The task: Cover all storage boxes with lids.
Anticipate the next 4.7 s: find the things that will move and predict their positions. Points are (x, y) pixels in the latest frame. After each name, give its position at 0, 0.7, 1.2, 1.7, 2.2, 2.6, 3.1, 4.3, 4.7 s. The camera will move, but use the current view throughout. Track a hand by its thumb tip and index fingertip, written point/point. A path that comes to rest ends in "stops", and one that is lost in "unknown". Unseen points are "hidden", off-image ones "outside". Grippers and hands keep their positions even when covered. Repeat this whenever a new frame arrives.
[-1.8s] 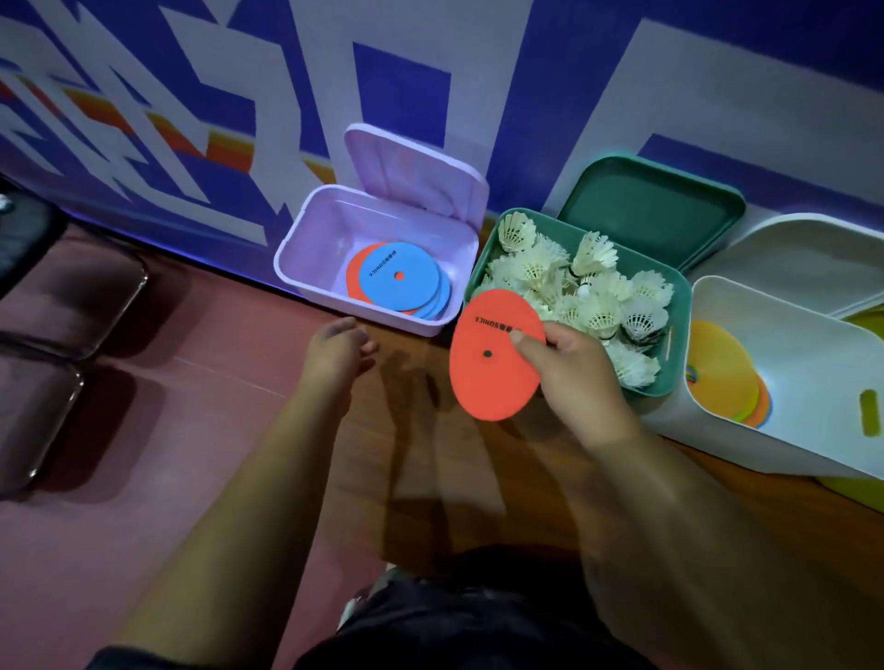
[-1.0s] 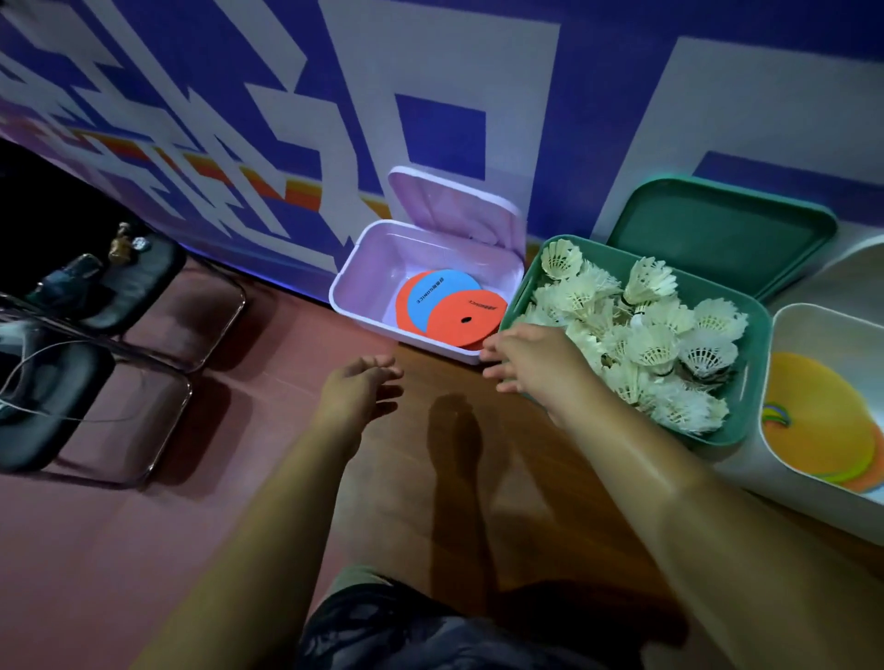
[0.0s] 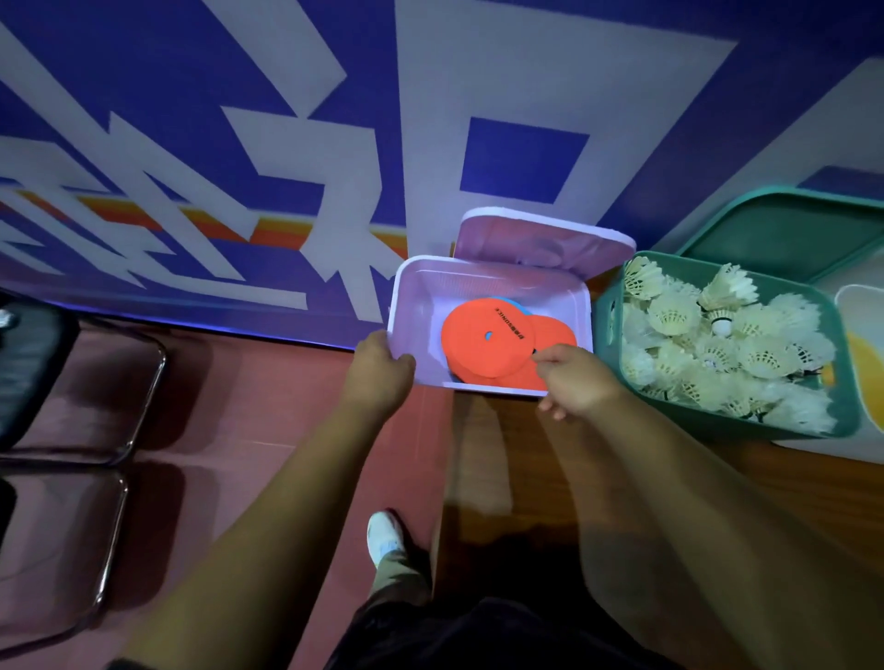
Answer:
purple storage box: (490, 326) (510, 353) stops
purple lid with handle: (544, 243) (536, 245) (505, 294) (481, 322) (500, 327) (495, 325) (494, 328) (550, 336) (550, 336)
left hand: (400, 363)/(399, 360) (476, 245)/(459, 215) (432, 313)/(439, 309) (374, 317)/(380, 311) (406, 321)/(398, 308) (401, 322)/(393, 322) (415, 348)/(391, 359) (859, 278)/(849, 239) (875, 247)/outside
right hand: (546, 364)/(533, 355) (617, 269)/(610, 235) (501, 373)/(480, 332) (568, 339)/(595, 318) (542, 377)/(556, 342) (544, 378)/(551, 339) (541, 394)/(544, 342) outside/(872, 374) outside

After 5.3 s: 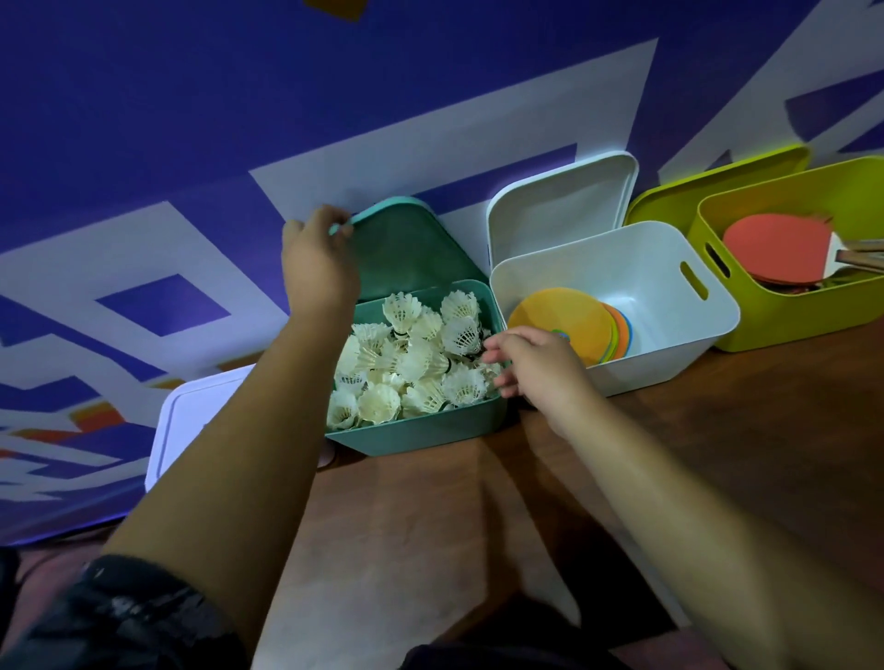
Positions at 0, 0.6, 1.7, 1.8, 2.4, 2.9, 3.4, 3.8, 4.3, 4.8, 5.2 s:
green lid: (406, 251) (366, 333) (406, 361) (407, 362) (409, 364) (408, 360) (400, 357) stops
left hand: (339, 225)/(343, 220) (285, 388)/(286, 363) (298, 392)/(299, 364) (299, 393)/(299, 368) (348, 393)/(302, 362) (354, 398)/(300, 352) (354, 407)/(295, 354) (353, 406)/(296, 354) (354, 408)/(292, 364) (355, 410)/(290, 375) (353, 417)/(346, 373)
right hand: (506, 342)/(487, 346) (433, 320)/(433, 310) (480, 390)/(509, 383) (484, 391)/(509, 384) (491, 383)/(509, 347) (467, 374)/(514, 342) (439, 348)/(471, 305) (434, 333)/(456, 301) (433, 334)/(443, 300) (425, 356)/(419, 334) (432, 388)/(417, 364)

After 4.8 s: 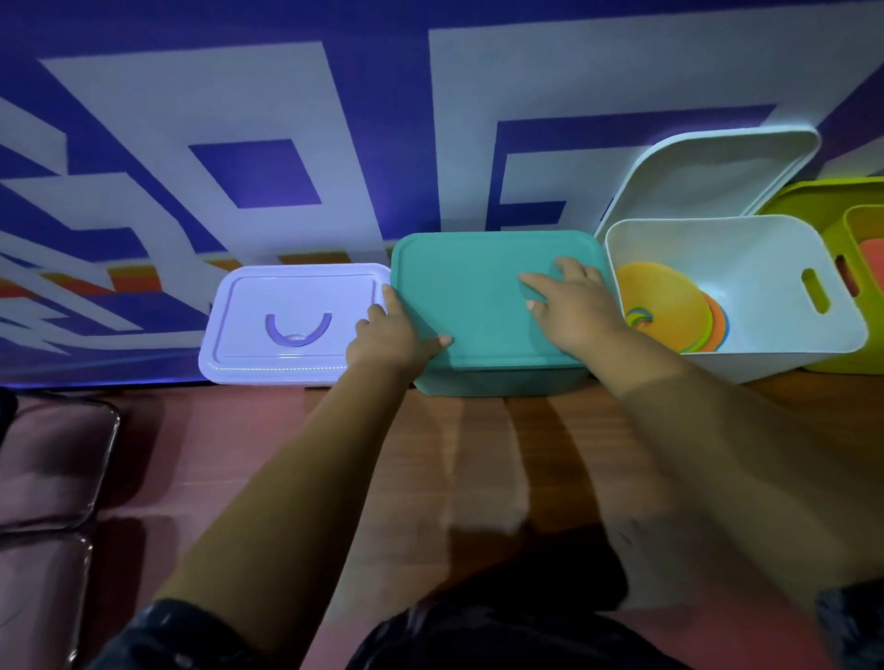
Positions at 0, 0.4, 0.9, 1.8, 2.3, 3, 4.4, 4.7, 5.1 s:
green lid: (500, 300) (477, 301) stops
white lid: (709, 175) (709, 175) (709, 175) (714, 182) (750, 192) (740, 276) (719, 284) stops
left hand: (448, 338)/(382, 286) (444, 345)/(445, 299) (480, 345)/(462, 330) (628, 339)/(625, 301) (654, 281)/(615, 227) (717, 327)/(701, 322) (725, 347)/(734, 317) (754, 344)/(736, 312) (748, 344)/(737, 314)
right hand: (532, 301)/(526, 276) (537, 335)/(520, 307) (585, 306)/(570, 298) (744, 159)/(728, 161) outside (860, 287)/(872, 260) (814, 300)/(842, 271) (810, 308)/(827, 278) (810, 306)/(836, 271)

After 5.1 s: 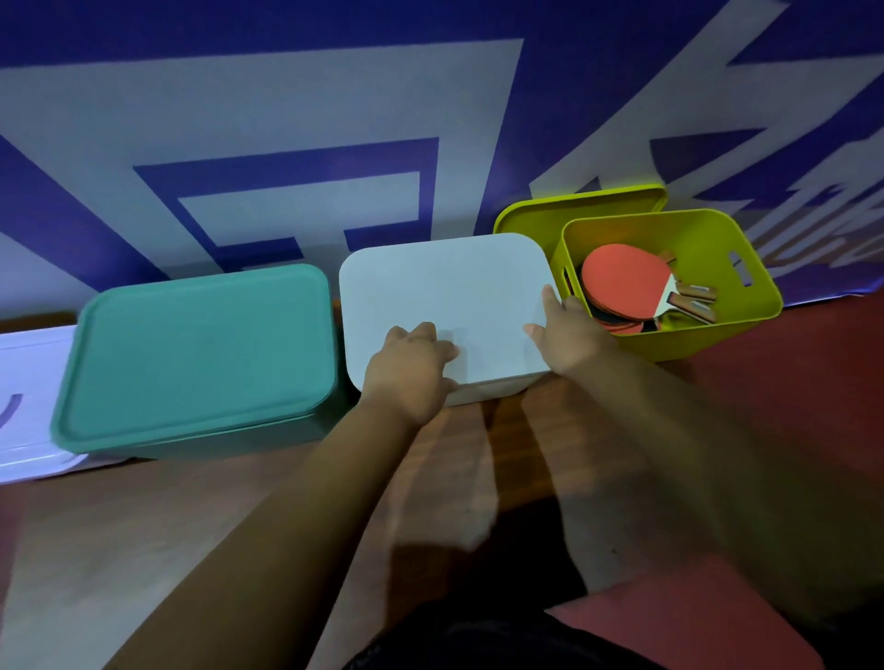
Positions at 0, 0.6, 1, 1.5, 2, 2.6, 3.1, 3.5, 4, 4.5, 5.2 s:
yellow lid: (575, 211) (575, 211) (575, 211) (575, 211) (575, 211) (577, 216) (674, 208) (698, 211) (663, 272) (654, 272) (655, 272)
left hand: (454, 373)/(452, 342) (449, 378)/(447, 334) (450, 379)/(445, 335) (603, 278)/(579, 270) (641, 220)/(623, 186) (616, 209)/(609, 202) (730, 203)/(741, 175) (782, 224)/(793, 195) (725, 332)/(731, 299) (681, 337)/(641, 295) (619, 316)/(603, 302)
right hand: (528, 322)/(552, 285) (535, 361)/(523, 315) (536, 353)/(527, 322) (693, 297)/(673, 298) (789, 259)/(767, 257) (763, 227)/(745, 228) (810, 184)/(776, 197) (825, 199)/(823, 198) (791, 276)/(777, 267) (778, 282)/(765, 271) (780, 285)/(765, 279)

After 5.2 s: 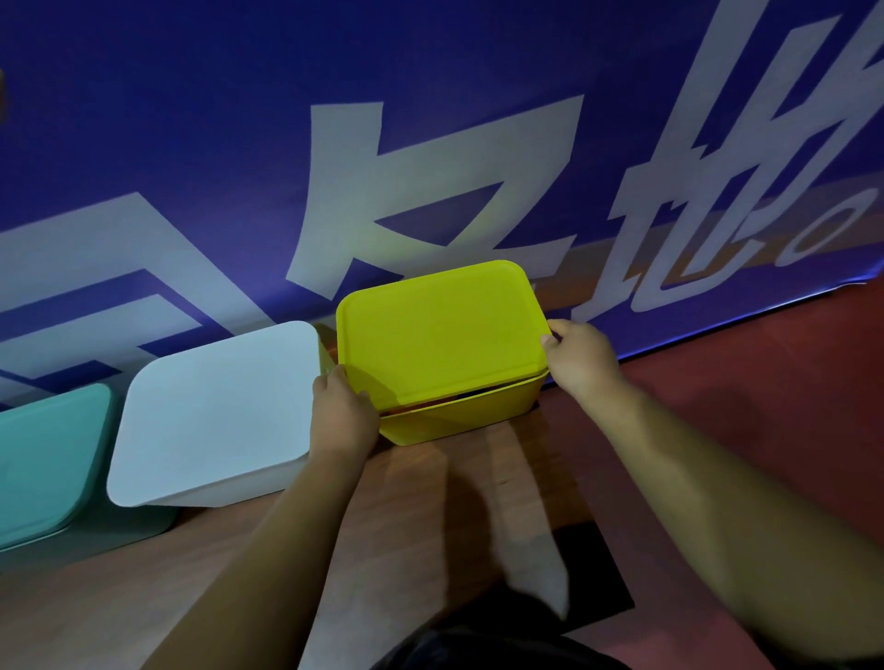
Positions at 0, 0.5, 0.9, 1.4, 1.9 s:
left hand: (358, 397)/(350, 383) (349, 414)/(351, 409) (357, 413)/(350, 397) (355, 419)/(350, 402) (358, 403)/(350, 405)
right hand: (545, 336)/(546, 327) (538, 347)/(544, 343) (545, 350)/(554, 344) (546, 358)/(558, 347) (539, 349)/(556, 343)

